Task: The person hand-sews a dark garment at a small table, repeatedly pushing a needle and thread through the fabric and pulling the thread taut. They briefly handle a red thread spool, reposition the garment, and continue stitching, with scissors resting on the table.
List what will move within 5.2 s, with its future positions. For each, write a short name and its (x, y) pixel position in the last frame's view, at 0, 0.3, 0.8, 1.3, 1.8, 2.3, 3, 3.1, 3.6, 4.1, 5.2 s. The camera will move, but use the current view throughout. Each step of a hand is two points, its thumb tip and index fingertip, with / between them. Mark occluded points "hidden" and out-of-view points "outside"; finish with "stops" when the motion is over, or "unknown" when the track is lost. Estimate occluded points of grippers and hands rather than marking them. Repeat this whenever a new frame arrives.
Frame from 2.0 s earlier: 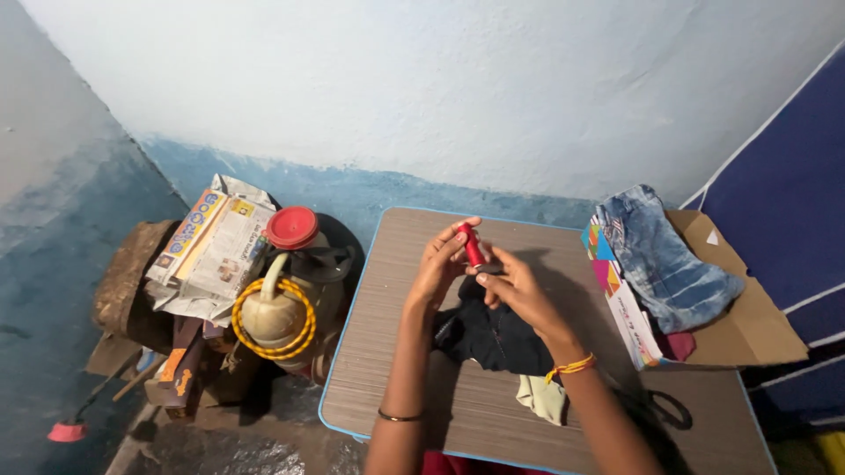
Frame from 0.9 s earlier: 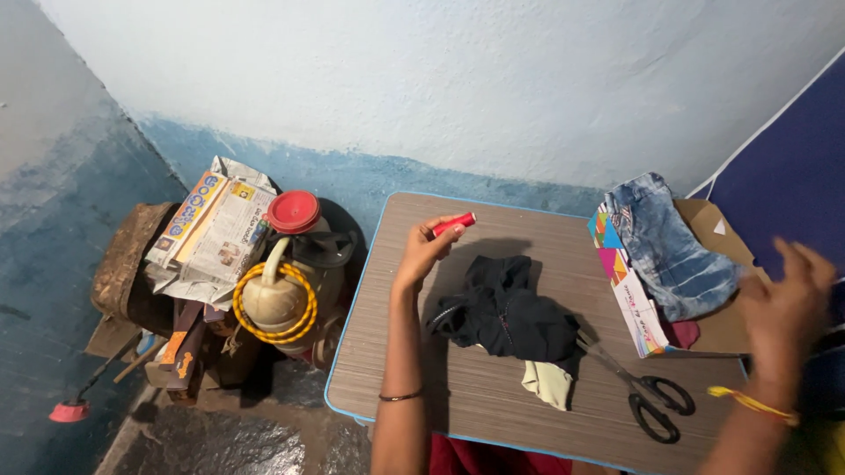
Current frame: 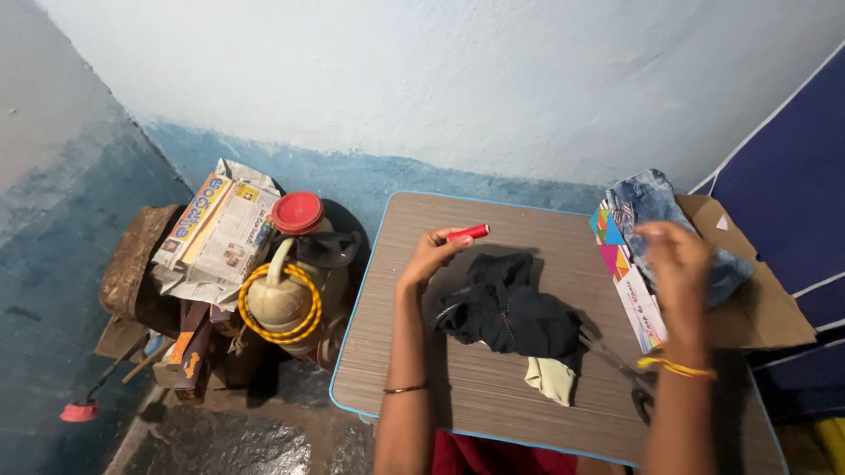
red thread spool: (467, 234) (456, 227) (477, 235) (459, 224) (467, 221) (470, 221) (431, 214) (474, 217) (745, 337) stops
left hand: (468, 241)/(471, 235) (458, 233)/(461, 229) (479, 240)/(484, 235) (457, 225)/(462, 221) (465, 221)/(469, 212) (465, 218)/(473, 216) (436, 214)/(437, 212) (477, 215)/(477, 210) (721, 290)/(723, 246) (550, 250)/(561, 247) (524, 251)/(525, 256)
right hand: (655, 230)/(639, 234) (773, 273)/(766, 263) (518, 256)/(518, 230) (622, 246)/(609, 246) (613, 245)/(614, 226) (497, 246)/(491, 247) (532, 280)/(523, 296) (545, 283)/(537, 293) (539, 301)/(536, 305) (577, 272)/(562, 278) (570, 282)/(572, 258)

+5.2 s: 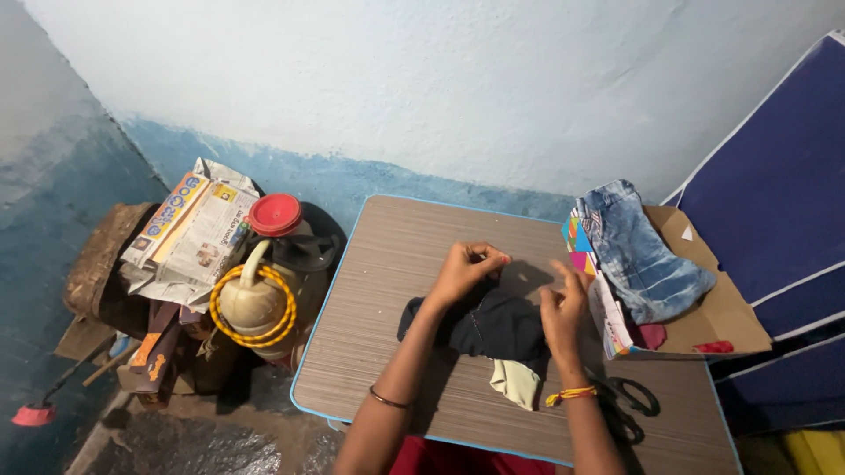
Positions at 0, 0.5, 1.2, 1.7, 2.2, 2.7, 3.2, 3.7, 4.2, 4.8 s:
left hand: (504, 257)/(505, 263) (511, 269)/(512, 265) (514, 277)/(512, 271) (509, 271)/(511, 262) (512, 278)/(507, 275) (567, 253)/(570, 239) (624, 285)/(619, 288) (508, 238)/(511, 238) (524, 293)/(529, 288) (531, 302)/(537, 298)
right hand: (549, 289)/(551, 266) (527, 280)/(526, 276) (522, 287)/(522, 278) (534, 280)/(533, 284) (523, 284)/(523, 285) (524, 282)/(525, 280) (507, 301)/(508, 301) (549, 281)/(548, 284) (548, 298)/(548, 302) (548, 305)/(550, 310)

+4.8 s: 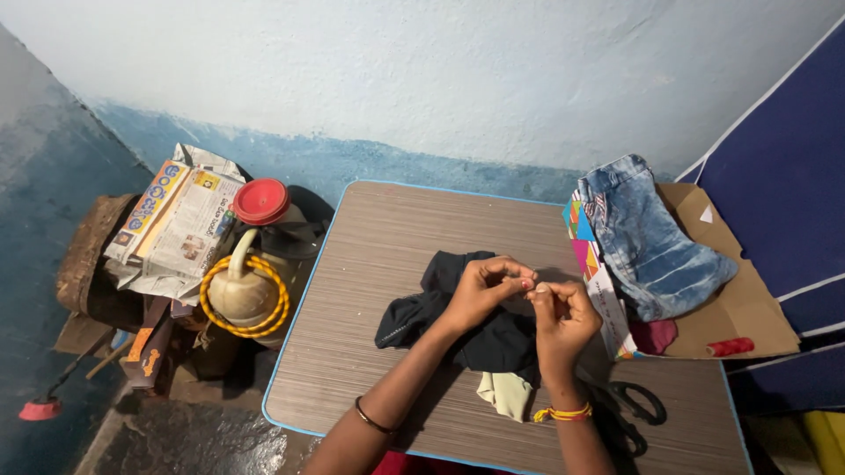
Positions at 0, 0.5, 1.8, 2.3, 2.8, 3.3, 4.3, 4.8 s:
left hand: (524, 282)/(531, 277) (527, 283)/(532, 279) (529, 286)/(535, 280) (529, 286)/(535, 279) (528, 286)/(535, 280) (529, 286)/(534, 281) (493, 237)/(497, 234) (547, 215)/(557, 205)
right hand: (542, 285)/(544, 291) (544, 287)/(546, 293) (546, 288)/(548, 294) (546, 288)/(548, 294) (547, 289)/(549, 293) (545, 289)/(548, 295) (551, 459)/(547, 453) (613, 292)/(618, 284)

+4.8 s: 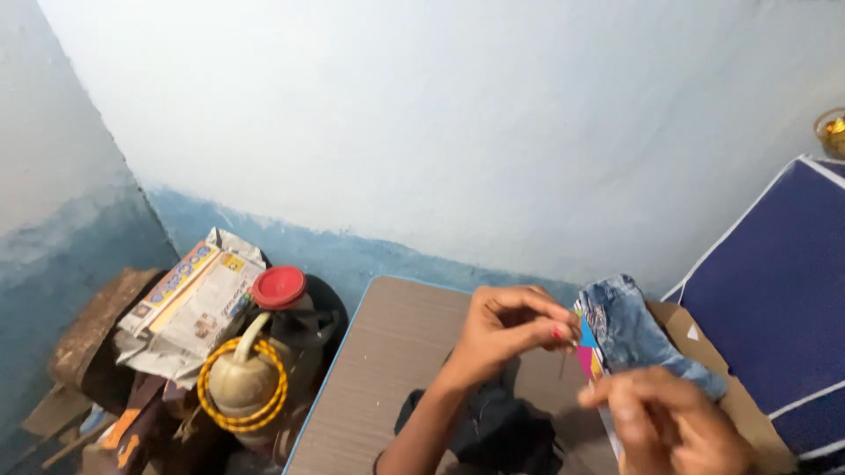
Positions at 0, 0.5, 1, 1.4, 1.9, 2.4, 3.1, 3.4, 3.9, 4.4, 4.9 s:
sewing needle: (564, 362) (567, 350) (565, 349) (562, 348) (559, 349) (557, 346) stops
right hand: (619, 399)/(622, 391) (598, 333)/(605, 329) (594, 326)/(600, 326) stops

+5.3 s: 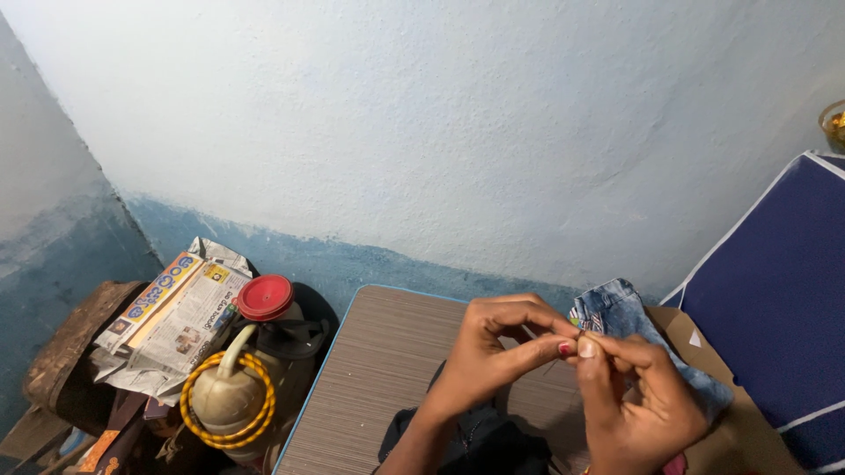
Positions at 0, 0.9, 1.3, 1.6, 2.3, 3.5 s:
left hand: (565, 339)/(573, 330) (562, 331)/(564, 327) (560, 339)/(559, 333) (546, 333)/(549, 327) (451, 288)/(451, 278) outside/(491, 390)
right hand: (589, 341)/(594, 336) (594, 333)/(600, 300) (579, 336)/(582, 315) (638, 329)/(638, 328) outside outside/(835, 260)

